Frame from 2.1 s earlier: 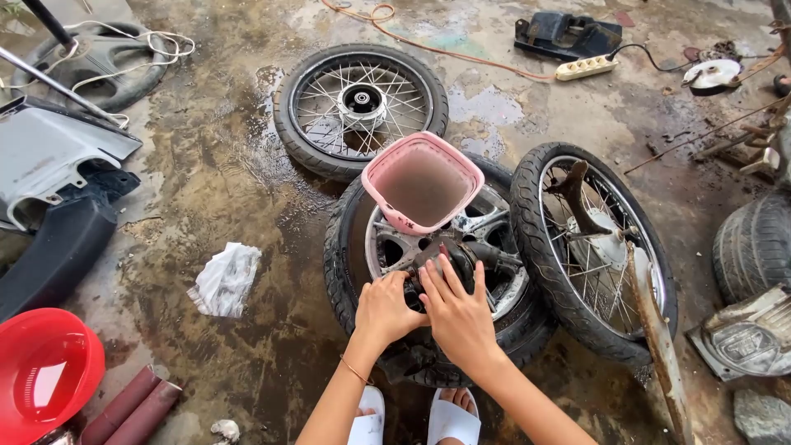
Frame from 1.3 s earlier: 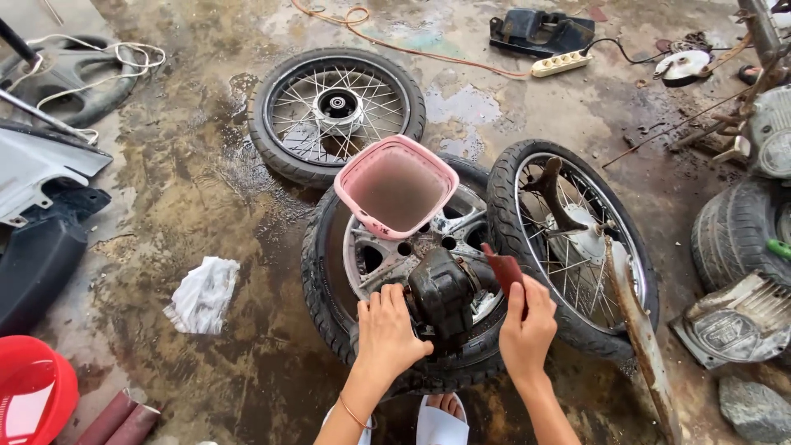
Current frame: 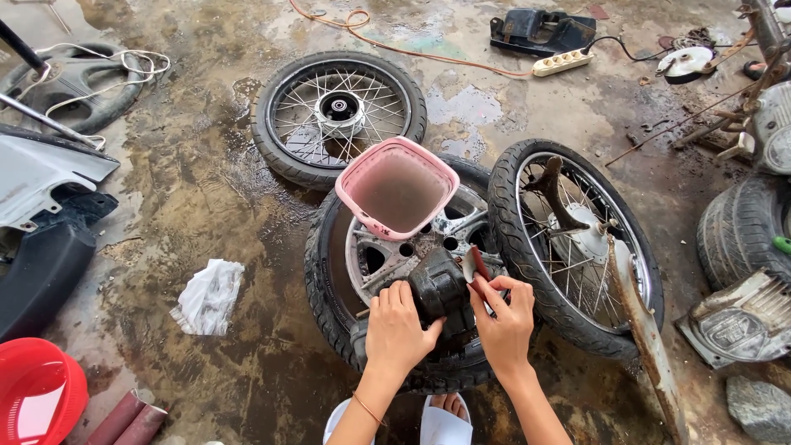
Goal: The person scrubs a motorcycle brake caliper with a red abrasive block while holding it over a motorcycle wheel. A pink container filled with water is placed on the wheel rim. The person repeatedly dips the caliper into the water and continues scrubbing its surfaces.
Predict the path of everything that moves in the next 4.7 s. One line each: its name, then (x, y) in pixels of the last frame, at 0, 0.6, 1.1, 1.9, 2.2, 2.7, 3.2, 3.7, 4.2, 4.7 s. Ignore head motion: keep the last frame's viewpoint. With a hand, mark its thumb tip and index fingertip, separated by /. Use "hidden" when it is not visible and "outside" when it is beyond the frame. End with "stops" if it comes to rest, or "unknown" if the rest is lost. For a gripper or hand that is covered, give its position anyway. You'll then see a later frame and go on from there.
red rolled sandpaper: (478, 272) (485, 274) (472, 277) (465, 280) (468, 288) (472, 284) (466, 282) (472, 282) (485, 279) (498, 276)
right hand: (474, 288)/(478, 273) (480, 293)/(487, 294) (479, 302)/(477, 299) (486, 305)/(465, 284) (492, 328)/(464, 284) (461, 322)/(473, 281) (466, 300)/(466, 280) (457, 301)/(475, 275) (477, 298)/(487, 288) (496, 296)/(507, 281)

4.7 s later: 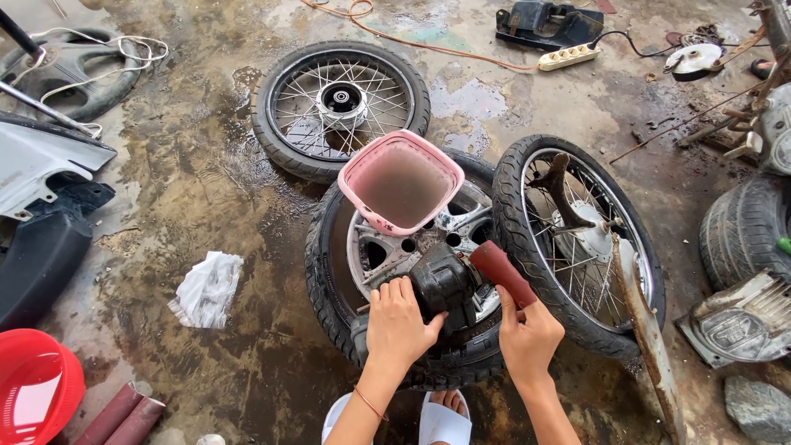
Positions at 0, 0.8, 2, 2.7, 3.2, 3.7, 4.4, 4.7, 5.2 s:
red rolled sandpaper: (503, 274) (519, 271) (444, 275) (462, 262) (455, 256) (452, 255) (455, 289) (442, 253) (440, 251)
right hand: (501, 295)/(512, 280) (509, 285)/(522, 287) (452, 299)/(441, 273) (451, 283)/(468, 307) (449, 277)/(454, 276) (444, 273)/(451, 266) (447, 313)/(454, 303) (436, 271)/(441, 278) (432, 268)/(442, 289)

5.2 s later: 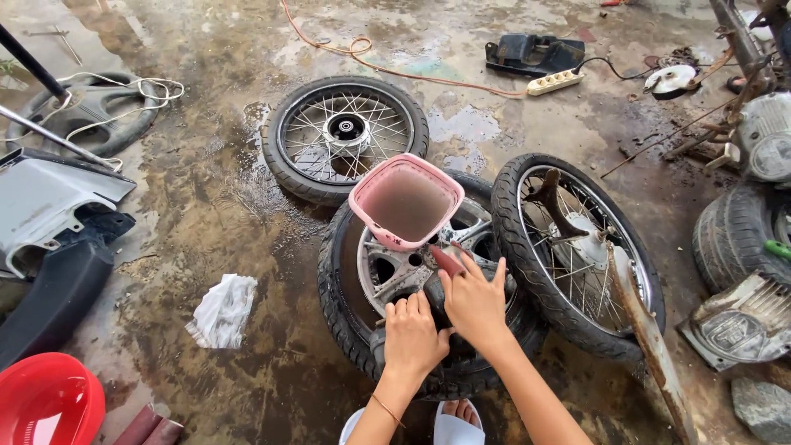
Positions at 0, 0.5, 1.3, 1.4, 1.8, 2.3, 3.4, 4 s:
red rolled sandpaper: (447, 261) (450, 261) (461, 255) (454, 262) (447, 260) (439, 295) (455, 259) (449, 269)
right hand: (441, 277)/(450, 297) (442, 276)/(454, 293) (456, 263)/(469, 286) (452, 280)/(449, 293) (454, 279)/(449, 286) (442, 314)/(436, 306) (463, 269)/(460, 283) (456, 284)/(454, 290)

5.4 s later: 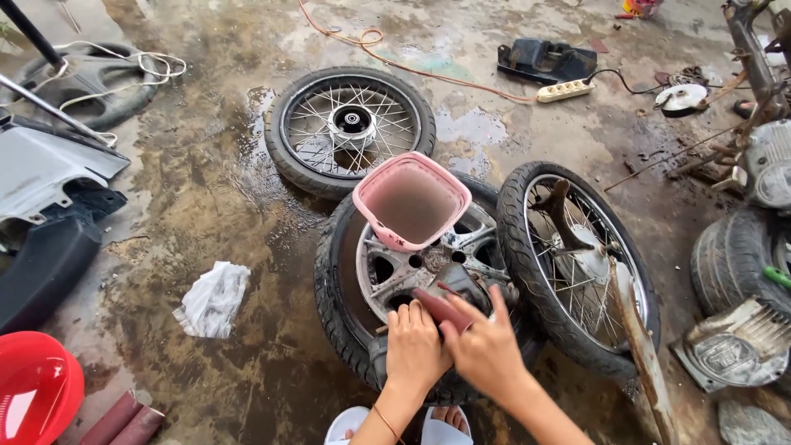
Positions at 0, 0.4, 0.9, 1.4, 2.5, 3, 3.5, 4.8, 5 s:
red rolled sandpaper: (442, 310) (464, 274) (446, 307) (460, 289) (460, 270) (444, 277) (459, 259) (454, 292) (479, 271)
left hand: (438, 329)/(424, 313) (448, 338)/(418, 296) (437, 325)/(422, 304) (443, 338)/(419, 297) (449, 340)/(422, 296) stops
right hand: (445, 328)/(448, 336) (462, 288)/(465, 291) (442, 327)/(451, 348) (455, 311)/(455, 317) (460, 283)/(459, 288) (448, 296)/(451, 307) (461, 266)/(462, 278) (454, 318)/(451, 314) (476, 288)/(482, 298)

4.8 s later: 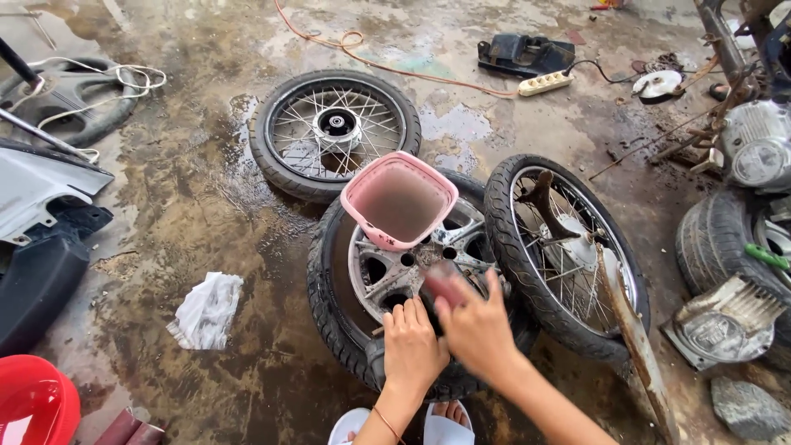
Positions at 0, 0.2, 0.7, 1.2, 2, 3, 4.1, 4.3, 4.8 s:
red rolled sandpaper: (446, 288) (470, 266) (439, 289) (436, 274) (442, 251) (438, 276) (453, 259) (448, 269) (446, 280)
left hand: (443, 338)/(415, 299) (445, 335)/(415, 295) (445, 340)/(415, 301) (447, 337)/(415, 295) (446, 331)/(414, 293) (448, 337)/(417, 306) (446, 332)/(411, 295) (448, 332)/(413, 296) (411, 312)/(407, 308)
right hand: (448, 314)/(445, 310) (467, 283)/(474, 293) (445, 306)/(446, 312) (439, 294)/(443, 303) (443, 256)/(459, 274) (437, 293)/(444, 304) (450, 287)/(448, 290) (459, 290)/(451, 287) (436, 304)/(448, 308)

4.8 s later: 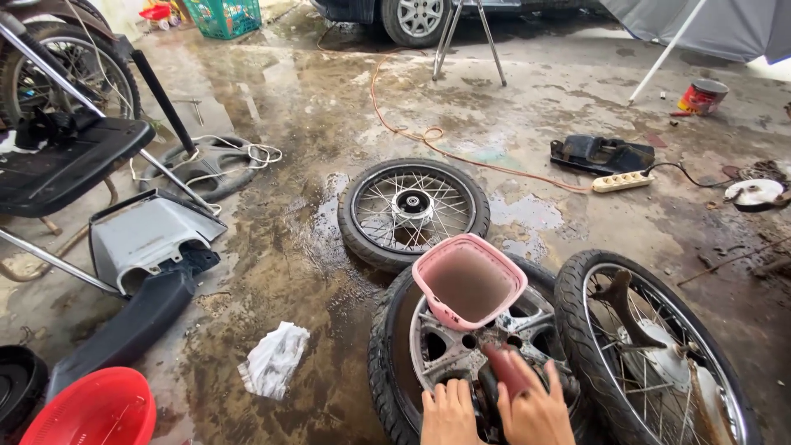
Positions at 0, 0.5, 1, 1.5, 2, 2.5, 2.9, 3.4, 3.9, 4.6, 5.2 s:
red rolled sandpaper: (508, 370) (518, 355) (494, 378) (516, 362) (518, 351) (490, 380) (511, 363) (497, 375) (515, 351) (511, 360) (523, 349)
left hand: (468, 398)/(464, 392) (496, 438)/(460, 389) (494, 426)/(459, 391) (495, 433)/(457, 387) (495, 432)/(460, 388) (493, 427)/(462, 393) (495, 433)/(460, 384) stops
right hand: (496, 393)/(508, 401) (511, 373)/(526, 393) (490, 397)/(510, 402) (503, 380)/(523, 389) (509, 364)/(530, 374) (486, 401)/(507, 410) (510, 383)/(525, 384) (487, 398)/(502, 397) (504, 365)/(525, 388) (504, 379)/(514, 386) (513, 363)/(536, 385)

